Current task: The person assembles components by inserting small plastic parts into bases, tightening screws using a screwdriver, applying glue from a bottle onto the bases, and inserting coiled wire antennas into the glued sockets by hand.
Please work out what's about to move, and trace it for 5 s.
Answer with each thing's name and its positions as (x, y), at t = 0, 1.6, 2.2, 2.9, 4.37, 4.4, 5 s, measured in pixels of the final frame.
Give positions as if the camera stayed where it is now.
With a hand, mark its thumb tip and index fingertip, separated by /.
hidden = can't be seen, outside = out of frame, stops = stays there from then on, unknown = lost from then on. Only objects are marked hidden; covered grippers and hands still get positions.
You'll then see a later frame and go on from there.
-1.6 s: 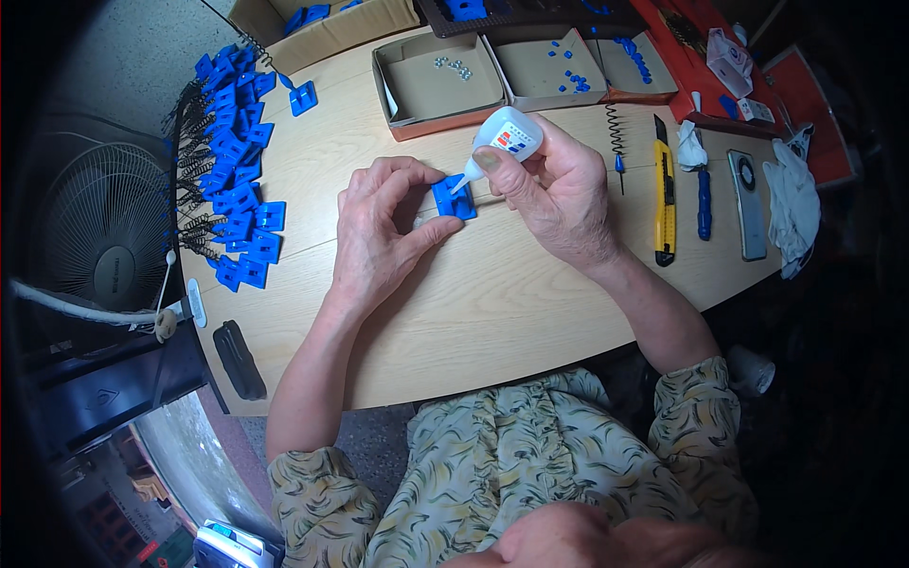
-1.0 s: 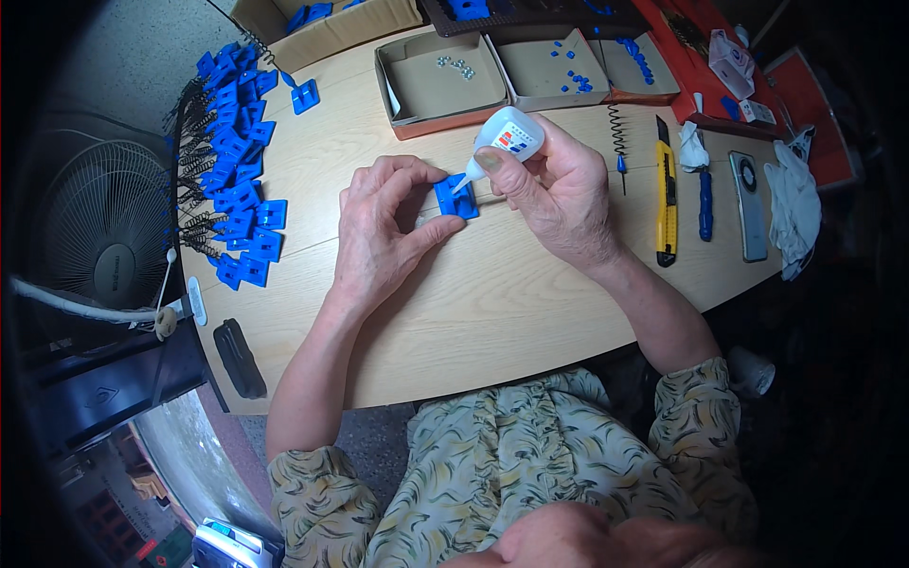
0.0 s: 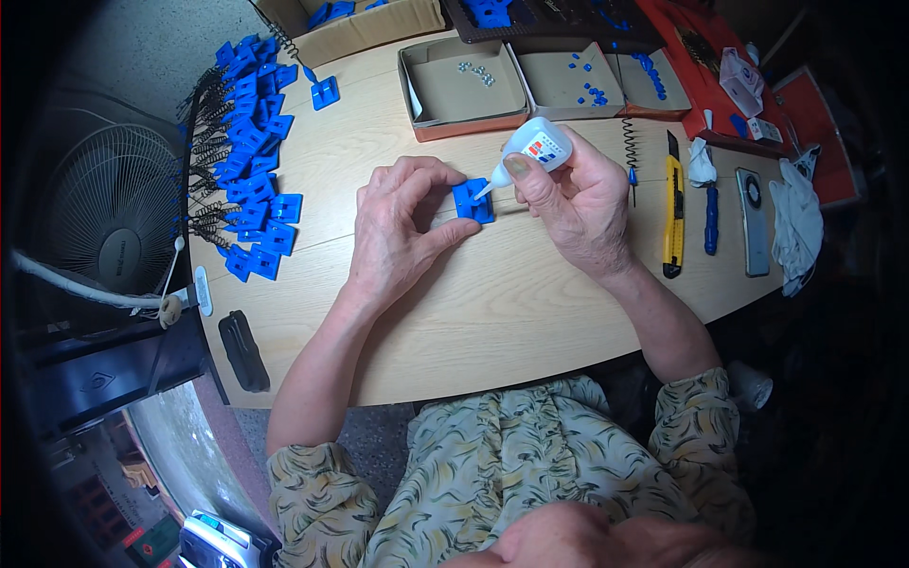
white glue bottle: (534, 149) (528, 158) (607, 139) (702, 118) (686, 125) stops
coiled wire antenna with blue tips: (629, 143) (629, 143) (629, 143) (629, 143) (626, 113) (619, 111) (538, 122)
right hand: (508, 167)/(510, 155) (501, 179)/(508, 157) (622, 111)/(591, 94) (700, 105)/(700, 96) (618, 114)/(605, 121) (605, 115)/(592, 119) (504, 152)/(510, 138)

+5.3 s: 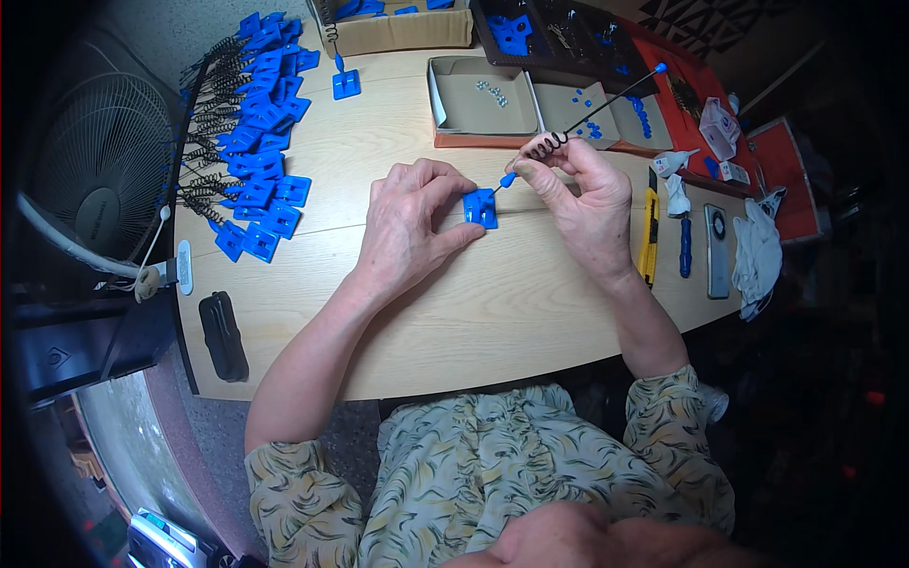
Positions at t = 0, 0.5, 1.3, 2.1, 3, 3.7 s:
coiled wire antenna with blue tips: (547, 146) (521, 162) (530, 162) (529, 162) (539, 159) (538, 161)
right hand: (516, 170)/(523, 158) (500, 190)/(508, 170) (504, 187)/(515, 174) (504, 189)/(515, 175) (512, 184)/(520, 167) (513, 185)/(523, 170)

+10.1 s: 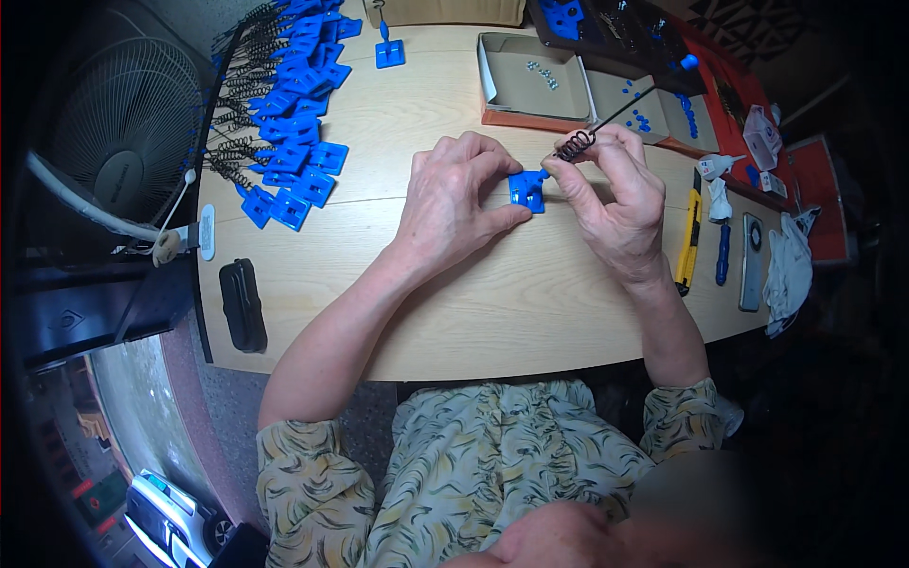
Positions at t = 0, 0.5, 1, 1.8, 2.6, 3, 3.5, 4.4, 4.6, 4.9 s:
coiled wire antenna with blue tips: (575, 145) (586, 144) (589, 147) (590, 144) (611, 144) (598, 142) (607, 142) (582, 146) (590, 147) (590, 148)
right hand: (547, 167)/(567, 157) (556, 173)/(566, 157) (566, 177)/(557, 151) (570, 151)/(573, 133) (589, 149)/(595, 132) (583, 148)/(584, 134) (591, 142)/(592, 131) (563, 160)/(571, 140) stops

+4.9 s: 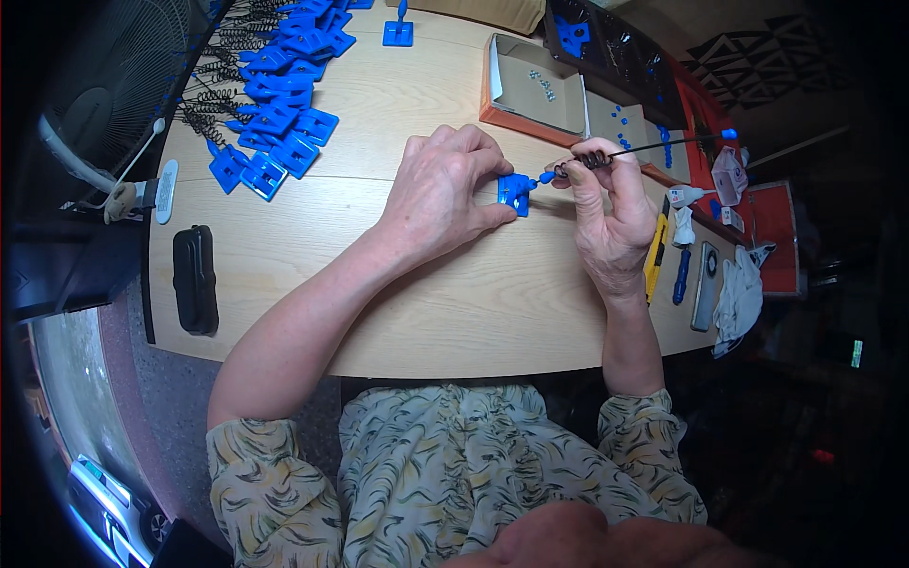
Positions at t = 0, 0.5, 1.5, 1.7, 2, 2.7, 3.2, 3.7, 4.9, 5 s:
coiled wire antenna with blue tips: (587, 160) (603, 162) (599, 164) (599, 164) (590, 163) (584, 155) (584, 152) (603, 151) (585, 152) (584, 154)
right hand: (562, 167)/(571, 151) (583, 164)/(593, 147) (582, 165)/(589, 149) (580, 165)/(588, 149) (569, 166)/(581, 150) (560, 163)/(571, 150) (562, 158)/(570, 147) (582, 152)/(588, 142) (564, 156)/(568, 146) (565, 157)/(569, 147)

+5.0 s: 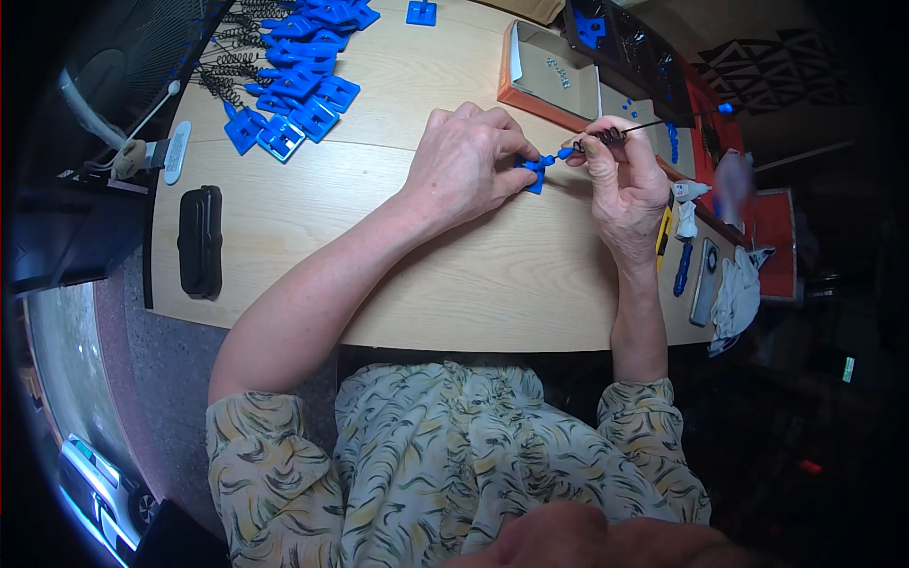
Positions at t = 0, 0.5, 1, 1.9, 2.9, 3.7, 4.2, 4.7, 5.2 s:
right hand: (582, 141)/(587, 132) (590, 134)/(591, 126) (605, 130)/(604, 123) (593, 137)/(593, 130) (602, 130)/(602, 122) unknown

